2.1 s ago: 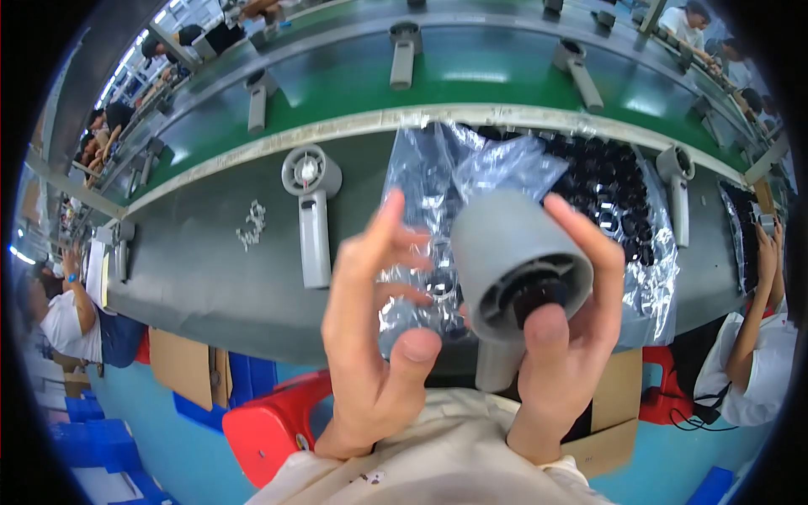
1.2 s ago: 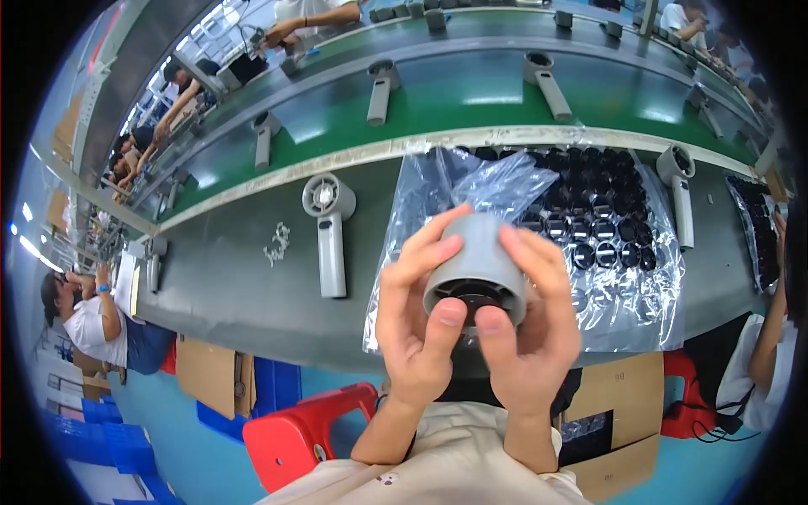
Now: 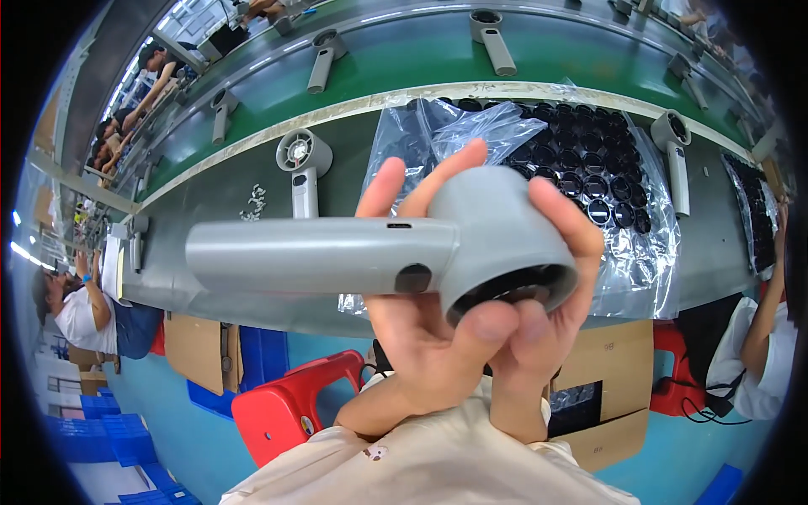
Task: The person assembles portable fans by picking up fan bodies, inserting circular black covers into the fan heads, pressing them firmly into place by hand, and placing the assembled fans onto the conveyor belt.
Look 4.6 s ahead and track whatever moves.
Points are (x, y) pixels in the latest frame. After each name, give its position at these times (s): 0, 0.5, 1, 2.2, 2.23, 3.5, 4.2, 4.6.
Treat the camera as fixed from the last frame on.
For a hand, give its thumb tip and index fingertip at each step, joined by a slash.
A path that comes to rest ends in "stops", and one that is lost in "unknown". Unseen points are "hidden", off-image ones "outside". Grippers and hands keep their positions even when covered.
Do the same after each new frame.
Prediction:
gray handheld fan: (436, 250) (431, 217) (473, 252) (420, 317) (418, 363) (466, 348) (437, 338) (333, 312)
round black fan cover: (511, 295) (509, 245) (497, 305) hidden hidden (471, 389) (448, 392) (351, 340)
left hand: (492, 305)/(376, 160) (490, 243)/(443, 169) (482, 353)/(439, 191) (423, 403)/(428, 311) (421, 438)/(421, 370) (448, 413)/(407, 297) (452, 393)/(425, 312) (297, 369)/(272, 278)
right hand: (528, 313)/(549, 179) (522, 255)/(528, 171) (526, 343)/(527, 180) (424, 395)/(457, 267) (425, 429)/(456, 308) (453, 432)/(510, 252) (459, 425)/(495, 240) (357, 375)/(384, 270)

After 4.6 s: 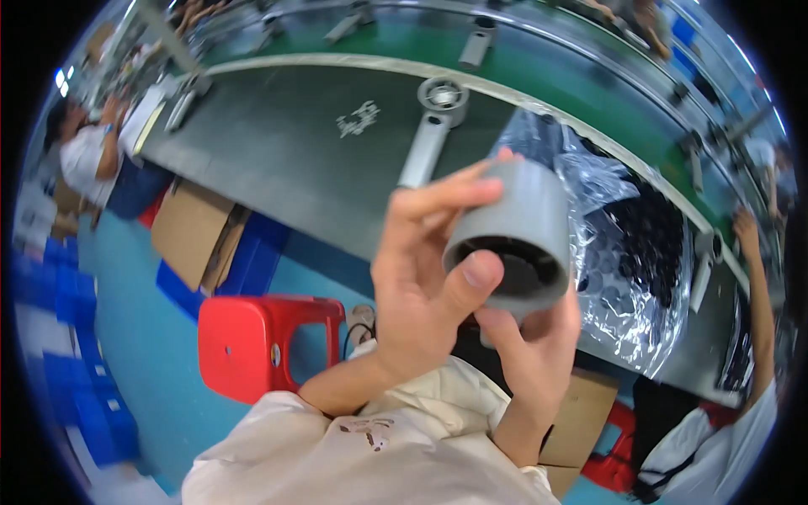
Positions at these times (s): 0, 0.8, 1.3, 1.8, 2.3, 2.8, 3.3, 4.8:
gray handheld fan: (510, 240) (312, 176) (221, 223) (221, 210) (222, 237) (280, 116) (335, 31) (362, 11)
gray handheld fan: (693, 158) (693, 158) (693, 158) (693, 158) (693, 158) (693, 158) (693, 158) (517, 99)
gray handheld fan: (478, 40) (478, 40) (478, 40) (478, 40) (478, 40) (478, 40) (478, 40) (313, 105)
round black fan cover: (515, 271) (257, 217) hidden hidden hidden (248, 77) (340, 11) hidden
left hand: (497, 274)/(475, 180) (197, 257)/(217, 254) (210, 247)/(226, 237) (226, 248)/(234, 233) (202, 251)/(217, 231) (234, 83)/(249, 77) (333, 9)/(329, 17) (300, 114)/(275, 103)
right hand: (478, 310)/(533, 230) (277, 259)/(292, 255) (226, 238)/(221, 215) (205, 227)/(196, 203) (231, 263)/(232, 243) (264, 170)/(294, 166) (554, 91)/(553, 94) (464, 130)/(517, 127)

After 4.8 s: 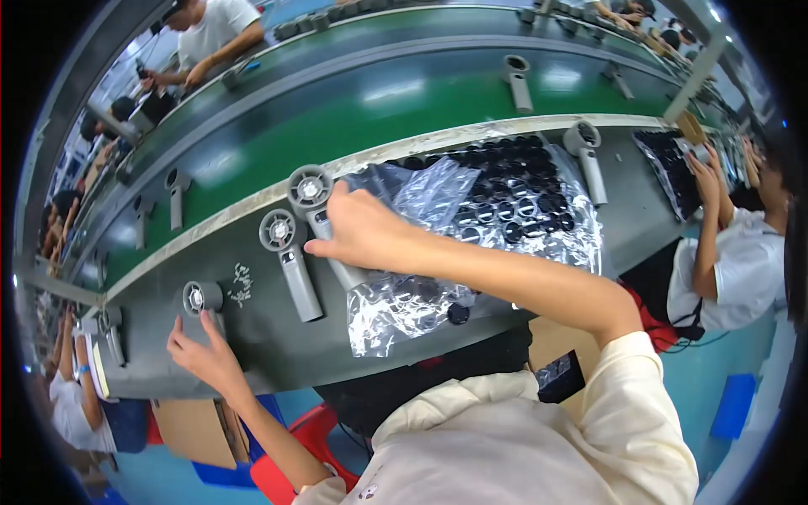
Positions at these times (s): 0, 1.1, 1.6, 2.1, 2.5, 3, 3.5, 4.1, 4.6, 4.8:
gray handheld fan: (321, 217) (294, 421) (288, 417) (330, 394) (372, 388) (422, 378) (444, 355) (437, 344) (438, 339) (435, 346)
round black fan cover: hidden hidden hidden hidden hidden (513, 254) (508, 235) (519, 235) (484, 323) (493, 331)
small white plastic piece: hidden hidden (252, 278) (325, 376) hidden hidden hidden hidden hidden hidden
left hand: (202, 313)/(179, 316) (252, 416)/(255, 379) (250, 403)/(254, 370) (288, 372)/(293, 337) (341, 357)/(328, 324) (375, 352)/(365, 314) (399, 331)/(406, 289) (386, 311)/(405, 281) (389, 320)/(403, 286) (408, 340)/(395, 297)
right hand: (310, 250)/(347, 205) (254, 281)/(250, 273) (255, 278)/(254, 271) (360, 363)/(336, 374) (378, 366)/(358, 366) (434, 372)/(409, 358) (507, 233)/(513, 223) (515, 240)/(528, 231) (490, 361)/(492, 286) (493, 369)/(495, 299)

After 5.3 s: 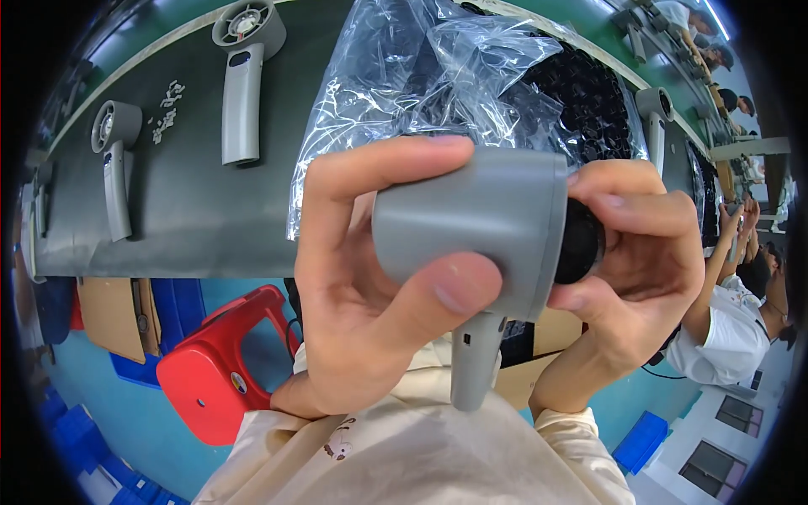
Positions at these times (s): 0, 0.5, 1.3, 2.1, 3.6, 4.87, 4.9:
gray handheld fan: (477, 255) (460, 252) (489, 230) (578, 234) (422, 343) (502, 297) (501, 290)
round black fan cover: (578, 241) (544, 233) (549, 216) (644, 308) hidden (637, 334) (635, 328)
left hand: (465, 277)/(433, 130) (456, 255)/(432, 135) (397, 181)/(450, 106) (579, 370)/(507, 129) (446, 411)/(471, 352) (619, 373)/(431, 66) (616, 355)/(435, 68)
right hand: (535, 326)/(606, 203) (526, 296)/(567, 195) (511, 313)/(559, 159) (606, 380)/(555, 132) (402, 392)/(425, 262) (635, 302)/(614, 130) (633, 301)/(611, 131)

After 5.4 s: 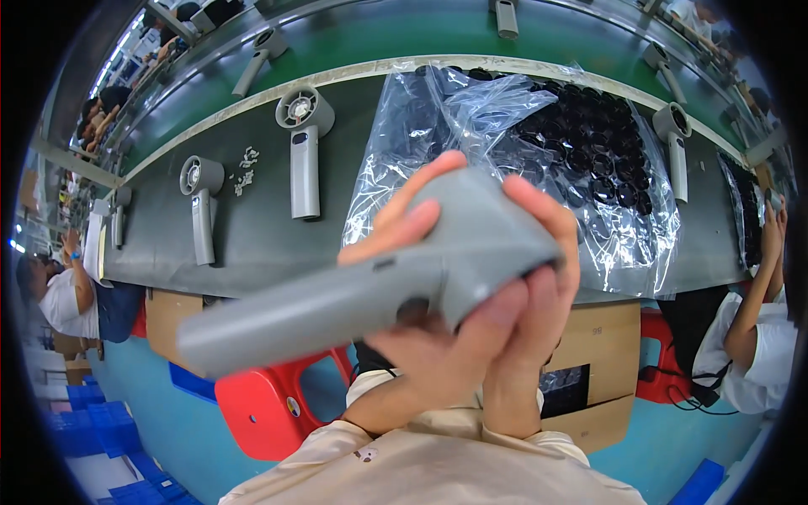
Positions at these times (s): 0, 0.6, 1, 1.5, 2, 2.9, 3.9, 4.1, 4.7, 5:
gray handheld fan: (423, 275) (482, 241) (432, 254) (434, 229) (477, 246) (469, 253) (408, 208) (509, 221) (463, 226) (440, 251)
round black fan cover: (520, 292) (519, 285) (428, 327) (436, 265) (510, 212) (471, 275) (498, 237) (574, 269) (452, 265) (436, 275)
left hand: (492, 307)/(411, 170) (468, 335)/(445, 270) (396, 385)/(376, 184) (413, 268)/(391, 163) (418, 210)/(434, 132) (452, 309)/(456, 236) (492, 237)/(450, 149) (484, 312)/(471, 226) (448, 296)/(418, 171) (415, 273)/(396, 177)
right hand: (506, 281)/(511, 180) (521, 305)/(565, 152) (482, 377)/(464, 174) (415, 284)/(462, 155) (529, 220)/(487, 158) (455, 301)/(506, 161) (506, 253)/(509, 177) (539, 266)/(608, 172) (462, 283)/(534, 158) (444, 281)/(494, 173)

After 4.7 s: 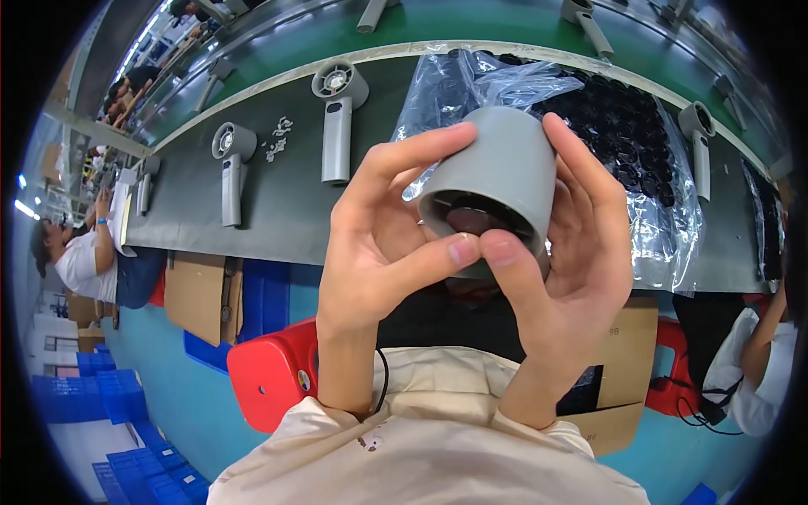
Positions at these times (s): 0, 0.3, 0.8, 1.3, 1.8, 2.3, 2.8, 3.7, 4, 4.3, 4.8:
gray handheld fan: (490, 192) (467, 213) (467, 245) (483, 150) (437, 138) outside (370, 21) (335, 25) stops
gray handheld fan: (372, 13) (372, 13) (372, 13) (372, 13) (372, 13) (372, 13) (372, 13) outside (243, 104) (487, 303) (433, 275)
round black fan cover: (477, 220) (461, 228) (440, 218) (419, 213) (416, 228) outside hidden hidden hidden hidden hidden
left hand: (472, 253)/(448, 130) (440, 222)/(427, 134) (407, 190)/(385, 132) (409, 222)/(377, 178) (410, 226)/(392, 143) outside outside (268, 10)/(265, 17) (228, 101)/(254, 90) (454, 343)/(438, 323) (385, 306)/(374, 289)
right hand: (486, 235)/(558, 126) (469, 234)/(520, 138) (516, 173)/(473, 157) (426, 227)/(458, 160) (422, 232)/(451, 152) (626, 243)/(624, 159) (682, 265)/(682, 241) (665, 178)/(661, 175) (424, 71)/(410, 65) (293, 134)/(286, 129) (306, 125)/(304, 126)

